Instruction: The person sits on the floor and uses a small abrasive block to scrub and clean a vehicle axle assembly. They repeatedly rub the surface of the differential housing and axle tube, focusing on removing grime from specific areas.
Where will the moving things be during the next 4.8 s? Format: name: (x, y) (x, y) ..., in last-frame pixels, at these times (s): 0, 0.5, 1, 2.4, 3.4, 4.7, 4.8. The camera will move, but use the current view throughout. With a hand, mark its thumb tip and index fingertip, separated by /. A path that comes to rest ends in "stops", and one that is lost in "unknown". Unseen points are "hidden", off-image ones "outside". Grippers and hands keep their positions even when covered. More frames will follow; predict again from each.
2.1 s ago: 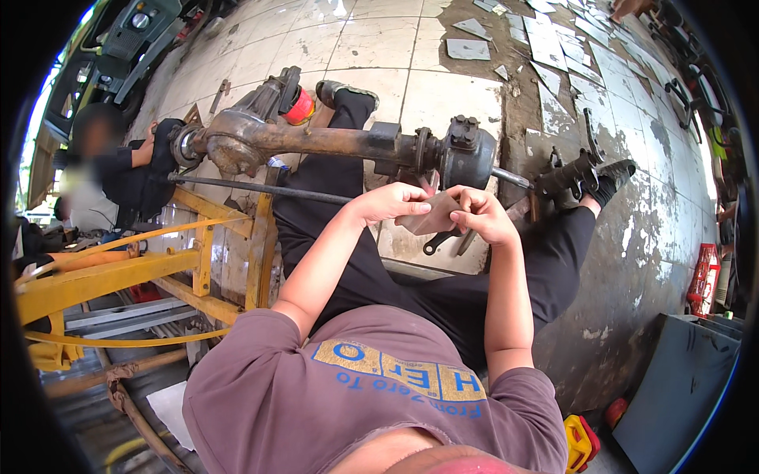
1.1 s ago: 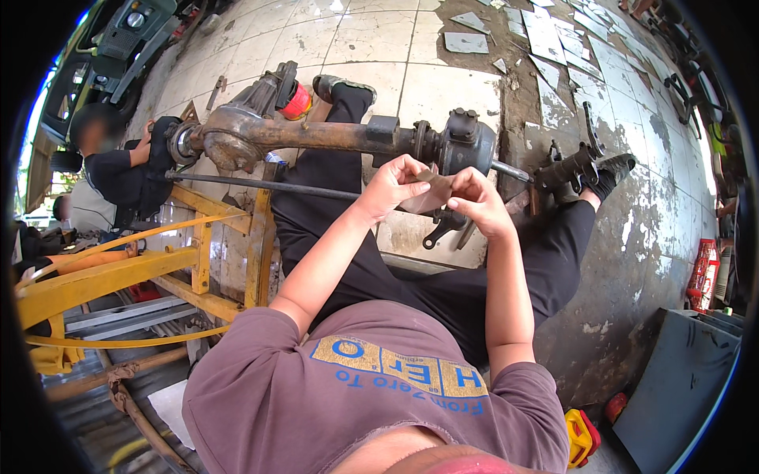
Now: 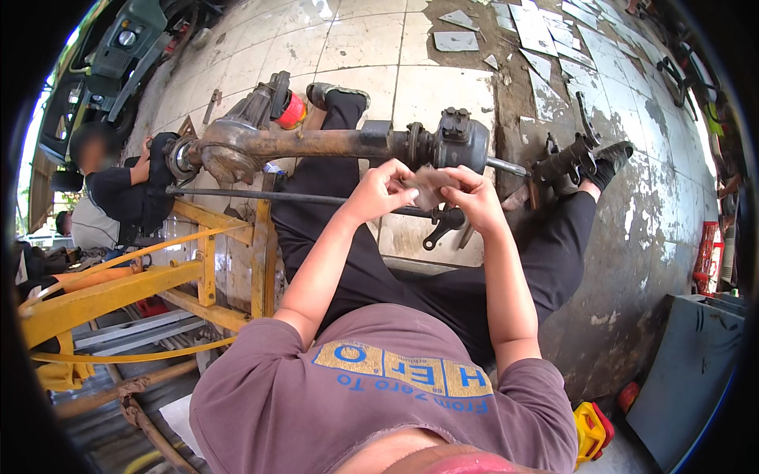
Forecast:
brown piece of sandpaper: (428, 187) (431, 200) (423, 191) (515, 147) (506, 134) (503, 165) (506, 157)
left hand: (413, 193)/(409, 181) (424, 200)/(430, 195) (416, 182)/(425, 170) (391, 132)/(386, 117) (386, 133)/(385, 124) stops
right hand: (441, 194)/(435, 175) (446, 205)/(431, 188) (440, 185)/(423, 179) (520, 164)/(520, 146) (508, 166)/(501, 143) (506, 173)/(504, 152) (512, 175)/(509, 151)

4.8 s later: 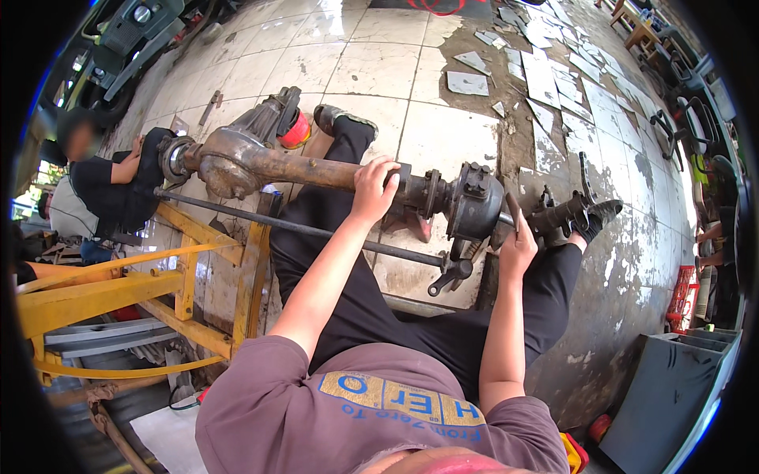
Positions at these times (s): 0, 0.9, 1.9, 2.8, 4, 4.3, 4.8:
brown piece of sandpaper: (512, 210) (510, 194) (516, 201) (497, 200) (498, 196) (507, 194) (518, 199)
left hand: (396, 175)/(397, 164) (390, 170)/(390, 161) (390, 171)/(389, 162) (441, 194)/(440, 188) (398, 176)/(396, 161) stops
right hand: (515, 227)/(516, 205) (509, 214)/(511, 191) (517, 220)/(521, 200) (500, 224)/(500, 196) (498, 210)/(501, 196) (507, 208)/(512, 196) (513, 206)/(515, 201)

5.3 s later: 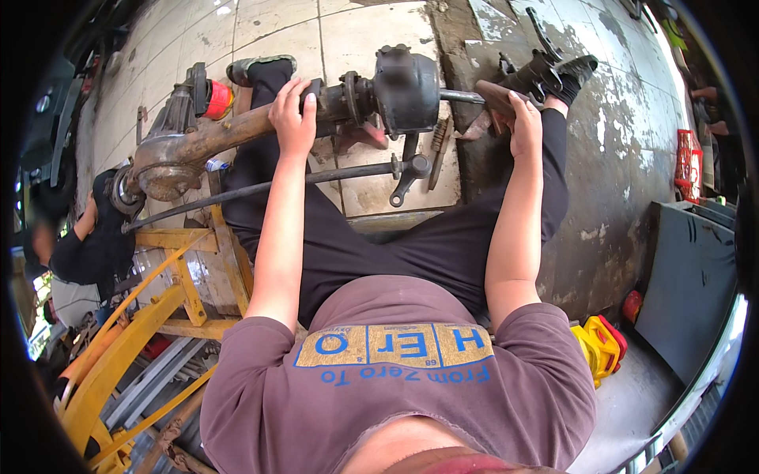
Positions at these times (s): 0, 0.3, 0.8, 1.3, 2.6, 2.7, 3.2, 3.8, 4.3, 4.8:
brown piece of sandpaper: (495, 98) (489, 89) (425, 91) (423, 71) (421, 76) (421, 81) (419, 86) (426, 89) (424, 71) (426, 87)
right hand: (510, 93)/(501, 91) (494, 90)/(490, 96) (413, 111)/(426, 83) (414, 92)/(424, 68) (415, 94)/(420, 68) (415, 101)/(421, 74) (417, 106)/(418, 79) (422, 106)/(423, 78) (421, 87)/(423, 61) (426, 107)/(424, 80)

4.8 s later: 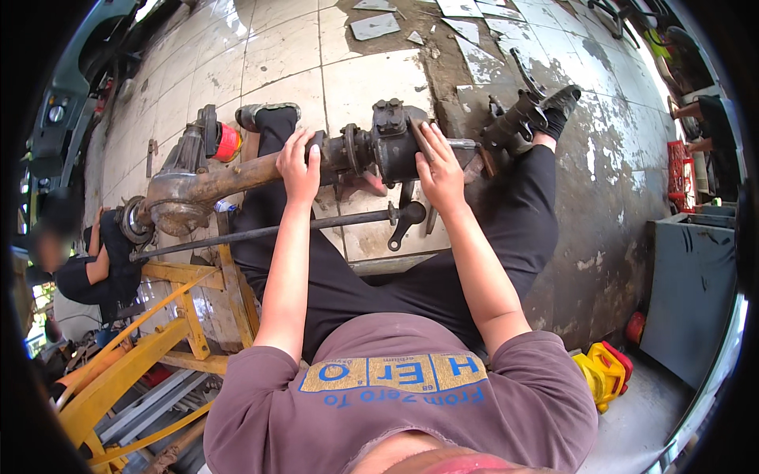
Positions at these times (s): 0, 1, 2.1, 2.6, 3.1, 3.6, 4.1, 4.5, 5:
brown piece of sandpaper: (419, 136) (441, 125) (439, 129) (438, 127) (435, 131) (421, 127) (425, 136) (422, 124) (425, 144)
right hand: (419, 155)/(417, 130) (439, 141)/(441, 119) (431, 137)/(433, 122) (438, 135)/(436, 124) (439, 140)/(434, 120) (424, 145)/(423, 123) (426, 149)/(426, 129) (423, 142)/(424, 119) (416, 160)/(423, 131)

